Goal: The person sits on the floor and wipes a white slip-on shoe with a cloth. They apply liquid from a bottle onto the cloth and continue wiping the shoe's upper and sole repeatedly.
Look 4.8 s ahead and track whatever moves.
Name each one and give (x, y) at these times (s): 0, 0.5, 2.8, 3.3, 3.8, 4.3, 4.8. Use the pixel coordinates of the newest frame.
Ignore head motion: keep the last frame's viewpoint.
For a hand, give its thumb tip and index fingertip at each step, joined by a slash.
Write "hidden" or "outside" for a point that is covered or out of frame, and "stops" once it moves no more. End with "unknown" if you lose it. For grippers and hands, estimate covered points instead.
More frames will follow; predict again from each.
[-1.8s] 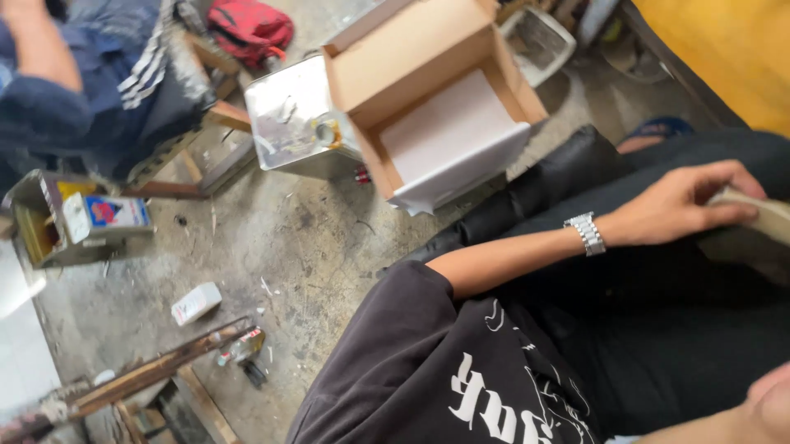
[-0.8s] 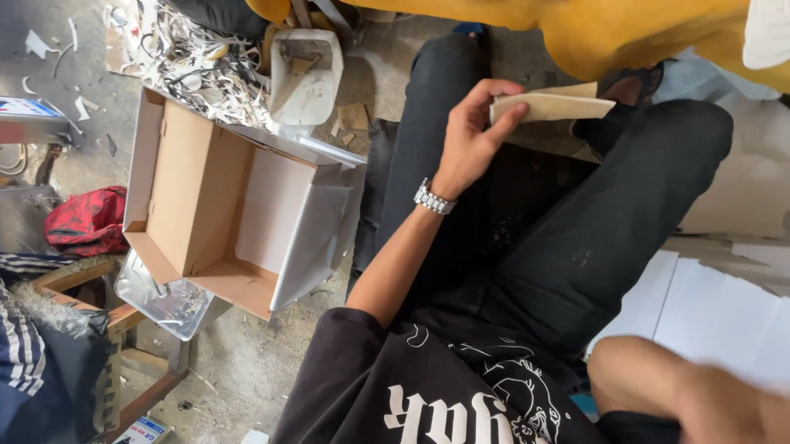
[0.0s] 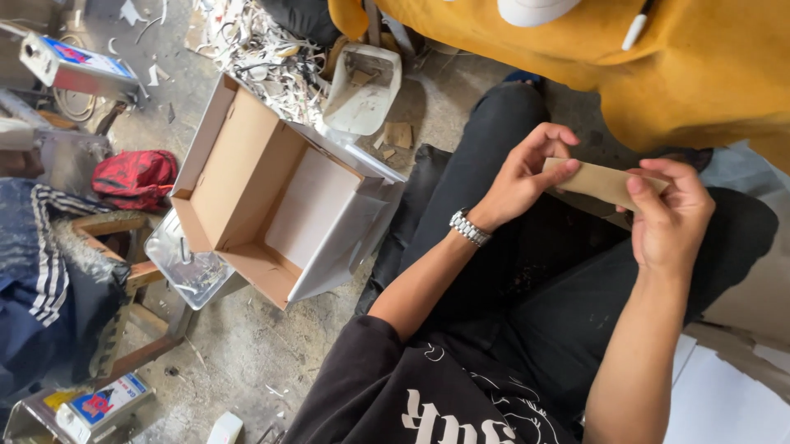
beige folded cloth: (605, 184) (557, 185) (543, 219) (574, 191) (600, 166) (655, 142) (614, 154)
left hand: (574, 162)/(575, 147) (528, 170)/(530, 156) (547, 222)/(545, 205) (593, 211)/(584, 201) (606, 175)/(598, 151) (617, 158)/(613, 147) (591, 161)/(593, 123)
right hand: (632, 177)/(644, 167) (574, 198)/(579, 174) unknown

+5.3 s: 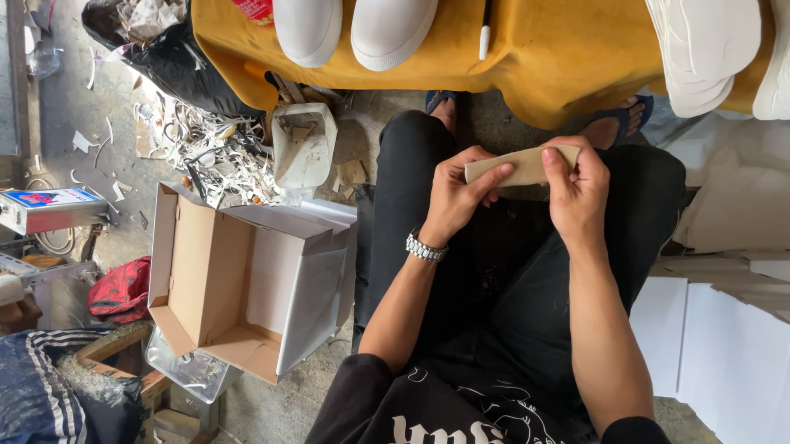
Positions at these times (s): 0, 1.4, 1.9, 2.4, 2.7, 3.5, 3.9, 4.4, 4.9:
beige folded cloth: (522, 166) (501, 145) (474, 187) (421, 189) (442, 148) (430, 192) (445, 186) (448, 198) (494, 176)
left hand: (510, 171)/(502, 173) (483, 171)/(490, 159) (480, 190)/(485, 177) (412, 197)/(418, 190) (412, 181)/(416, 169) (399, 210)/(406, 200) (415, 201)/(411, 198) (414, 207)/(402, 177) (491, 188)/(473, 198)
right hand: (549, 147)/(542, 147) (552, 132)/(542, 124) unknown

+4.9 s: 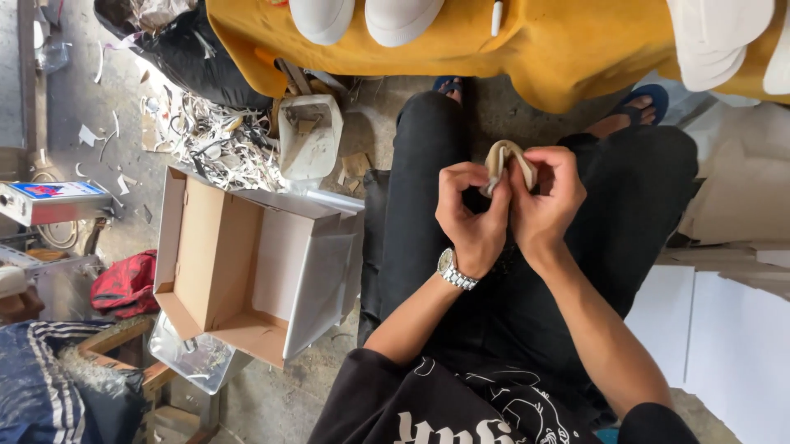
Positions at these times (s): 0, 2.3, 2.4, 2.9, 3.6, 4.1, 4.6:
beige folded cloth: (507, 158) (518, 142) (526, 137) (510, 144) (531, 141) (542, 147) (540, 144)
plastic bottle with red label: hidden hidden (256, 18) (375, 145) (406, 144) (436, 143) (438, 152)
right hand: (514, 155)/(527, 154) (520, 138)/(529, 117) (523, 136)/(539, 105) (504, 140)/(510, 119) (515, 143)/(520, 122) (526, 147)/(530, 128) (525, 143)/(531, 126)

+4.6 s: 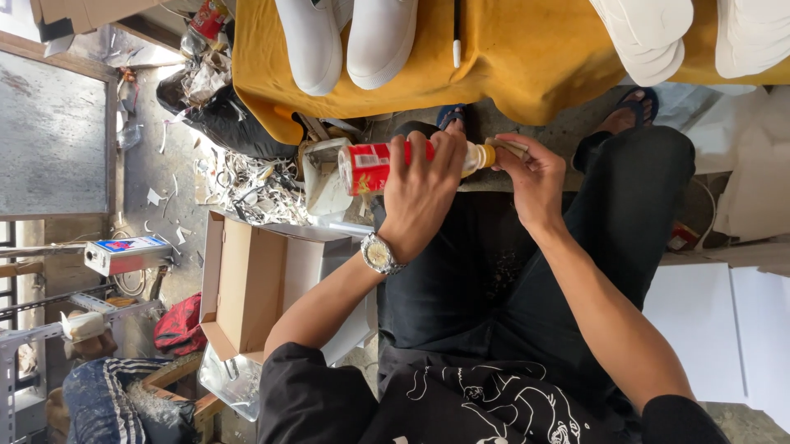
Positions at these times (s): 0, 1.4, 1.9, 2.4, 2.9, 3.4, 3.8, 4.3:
beige folded cloth: (509, 149) (498, 146) (499, 143) (502, 142) (489, 153) (455, 190) (461, 196) (508, 192)
plastic bottle with red label: (407, 164) (234, 27) (241, 29) (241, 29) (241, 29) hidden hidden hidden
white slip-on shoe with green-red stripe: (381, 37) (381, 37) (381, 37) (383, 12) (372, 153) (404, 249) (430, 277) (431, 266)
left hand: (440, 151)/(454, 131) (233, 0)/outside (332, 13)/outside outside (358, 131)/(352, 147) (404, 289)/(389, 311) (448, 304)/(457, 286) (422, 285)/(419, 311)
right hand: (494, 150)/(497, 135) (500, 145)/(496, 133) (500, 140)/(496, 130) (502, 139)/(499, 128) (492, 150)/(487, 141) (457, 188)/(449, 180) (459, 195)/(451, 183) (496, 194)/(502, 177)

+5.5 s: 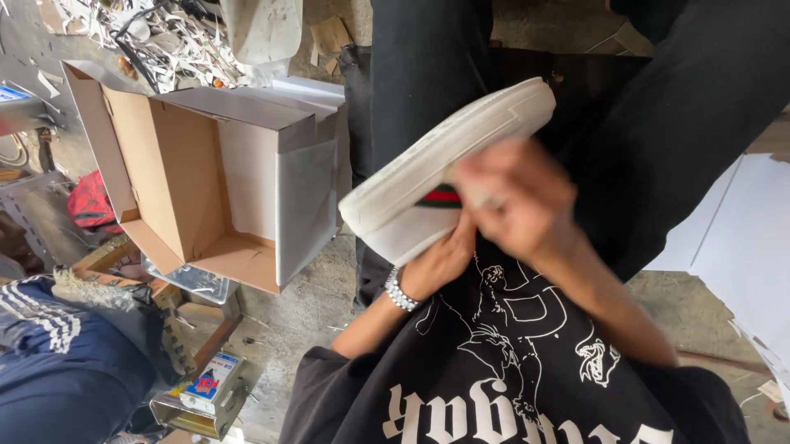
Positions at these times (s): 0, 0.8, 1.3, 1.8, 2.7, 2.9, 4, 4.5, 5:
beige folded cloth: (484, 195) (540, 145) (529, 181) (519, 213) (490, 194) (505, 193) (607, 188) (514, 241) (593, 157)
white slip-on shoe with green-red stripe: (438, 173) (512, 189) (511, 186) (504, 178) (511, 187) (521, 200) (521, 190) (510, 178) (516, 186)
left hand: (478, 232)/(484, 216) (503, 165)/(484, 202) (496, 159)/(472, 198) (495, 161)/(474, 201) (461, 168)/(498, 131) (471, 176)/(510, 158) (513, 240)/(497, 204) (499, 241)/(502, 184) (513, 220)/(506, 219)
right hand: (473, 176)/(465, 167) (529, 144)/(522, 133) (540, 146)/(515, 140) (530, 203)/(515, 191) (495, 172)/(474, 166) (510, 121)/(479, 119) (582, 184)/(599, 195) (514, 217)/(509, 212) (567, 152)/(588, 133)

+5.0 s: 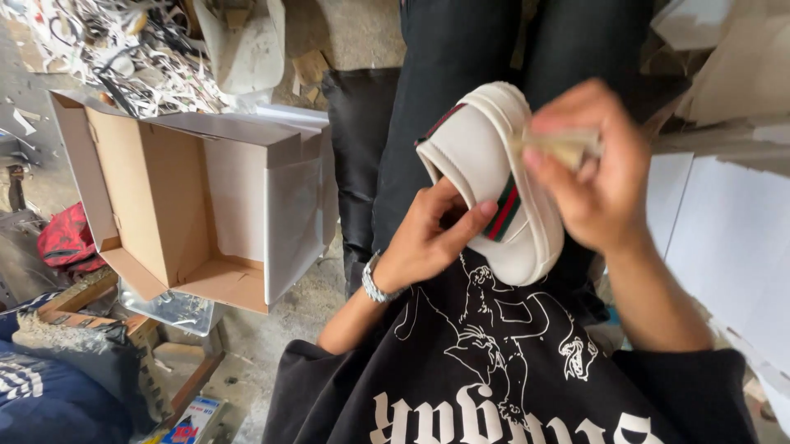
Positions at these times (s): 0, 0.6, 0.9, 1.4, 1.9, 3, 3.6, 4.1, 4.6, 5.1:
beige folded cloth: (559, 146) (500, 235) (566, 208) (670, 116) (607, 199) (768, 204) (665, 296) (641, 265) (690, 252) (623, 240)
white slip-on shoe with green-red stripe: (494, 183) (513, 154) (510, 160) (542, 176) (516, 165) (563, 192) (555, 168) (572, 155) (541, 153) (542, 151)
left hand: (493, 211)/(487, 212) (523, 218)/(509, 204) (510, 223)/(508, 205) (538, 237)/(524, 230) (527, 222)/(529, 218) (573, 264)/(554, 258) (608, 263)/(587, 264) (611, 244)/(578, 249) (563, 249)/(550, 244) (569, 244)/(564, 236)
right hand: (536, 143)/(552, 126) (487, 224)/(503, 202) (541, 225)/(527, 196) (645, 114)/(664, 106) (575, 181)/(597, 182) (734, 193)/(769, 178) (649, 276)/(675, 273) (625, 233)/(641, 241) (644, 251)/(666, 246) (593, 219)/(609, 223)

